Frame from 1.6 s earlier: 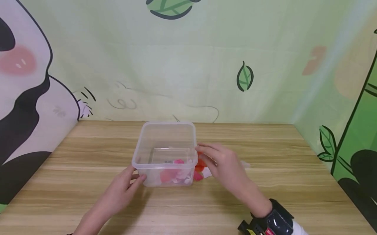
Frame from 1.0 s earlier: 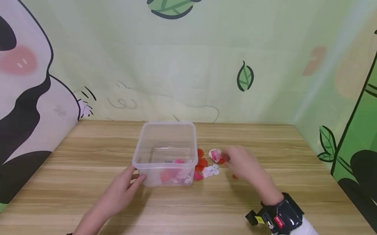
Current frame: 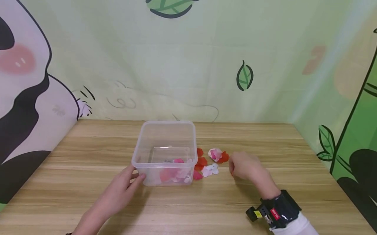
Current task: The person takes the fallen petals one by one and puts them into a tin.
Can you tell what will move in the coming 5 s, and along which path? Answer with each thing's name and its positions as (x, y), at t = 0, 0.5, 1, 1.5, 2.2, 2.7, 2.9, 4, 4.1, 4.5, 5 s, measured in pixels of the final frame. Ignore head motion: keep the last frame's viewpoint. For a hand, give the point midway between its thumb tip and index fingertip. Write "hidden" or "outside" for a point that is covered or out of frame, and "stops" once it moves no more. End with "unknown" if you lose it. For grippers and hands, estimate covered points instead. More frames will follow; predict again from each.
red petal: (225, 166) (214, 159) (202, 150) (188, 156) hidden hidden hidden hidden hidden hidden hidden
thin white petal: (245, 165) (245, 165) (245, 165) (245, 165) hidden hidden hidden hidden (239, 166) (233, 156) (209, 154)
right hand: (228, 167) (211, 156) (199, 149) (189, 155) (211, 144) (229, 155) (233, 159) (237, 163) (235, 160) (226, 154) (207, 153)

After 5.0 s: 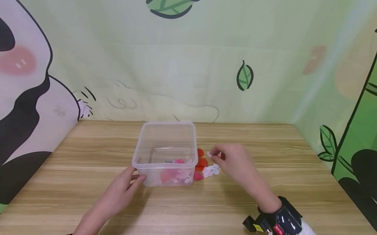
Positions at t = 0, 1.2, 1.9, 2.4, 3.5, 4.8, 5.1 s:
bright pink petal: (234, 166) (234, 166) (234, 166) (230, 168) (209, 151) (172, 159) (172, 159)
right hand: (207, 154) (203, 145) (226, 157) (226, 163) (206, 149) (205, 144) (213, 146)

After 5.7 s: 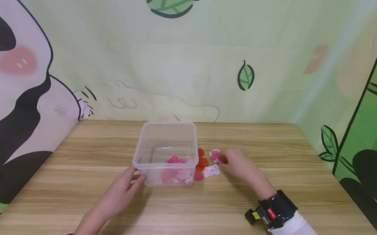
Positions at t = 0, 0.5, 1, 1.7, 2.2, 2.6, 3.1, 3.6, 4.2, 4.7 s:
pale pink petal: hidden hidden (216, 163) (203, 152) (191, 152) hidden hidden hidden hidden hidden
red petal: (225, 161) (225, 161) (225, 161) (225, 161) (225, 161) (225, 161) (224, 168) (225, 175) (213, 149) (197, 153)
right hand: (214, 160) (213, 163) (211, 159) (204, 148) (194, 152) (204, 148) (218, 163) (220, 164) (213, 146) (200, 150)

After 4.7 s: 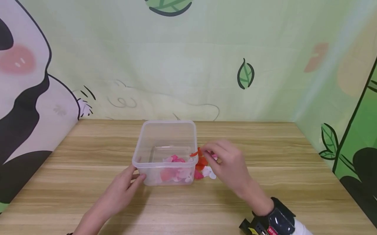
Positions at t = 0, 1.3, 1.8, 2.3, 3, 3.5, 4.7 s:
red petal: (219, 166) (219, 166) (223, 174) (226, 175) (218, 160) (205, 146) hidden
right hand: (199, 149) (213, 160) (218, 165) (218, 161) (215, 155) (203, 145) (208, 167)

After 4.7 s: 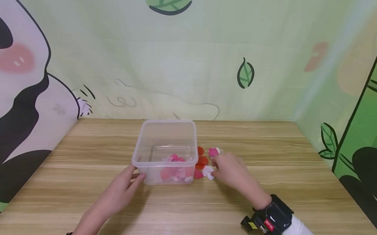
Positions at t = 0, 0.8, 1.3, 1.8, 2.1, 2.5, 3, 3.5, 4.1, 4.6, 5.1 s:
white lobed petal: (211, 174) (213, 164) (205, 149) (192, 153) (189, 156) (185, 160) stops
pinkish white petal: (206, 170) (206, 170) (206, 170) (206, 170) (206, 170) (206, 170) (205, 175) (208, 177) (209, 177) (211, 168) (209, 153)
large red petal: (202, 162) (202, 162) (202, 162) (202, 162) (202, 162) (202, 162) (202, 162) (204, 166) (203, 166) (205, 166) (202, 153)
right hand: (208, 167) (209, 159) (204, 149) (193, 153) (195, 148) (202, 154) (204, 170) (207, 173) (208, 172) (209, 166) (208, 154)

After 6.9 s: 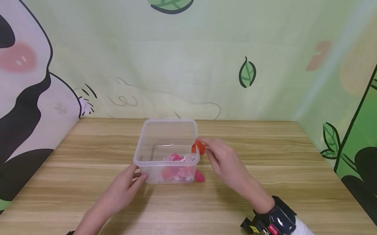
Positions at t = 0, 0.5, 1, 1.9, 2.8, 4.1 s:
large red petal: (197, 146) (197, 146) (198, 146) (188, 159) stops
deep pink petal: (199, 176) (199, 176) (199, 176) (199, 176) (207, 176) (202, 149)

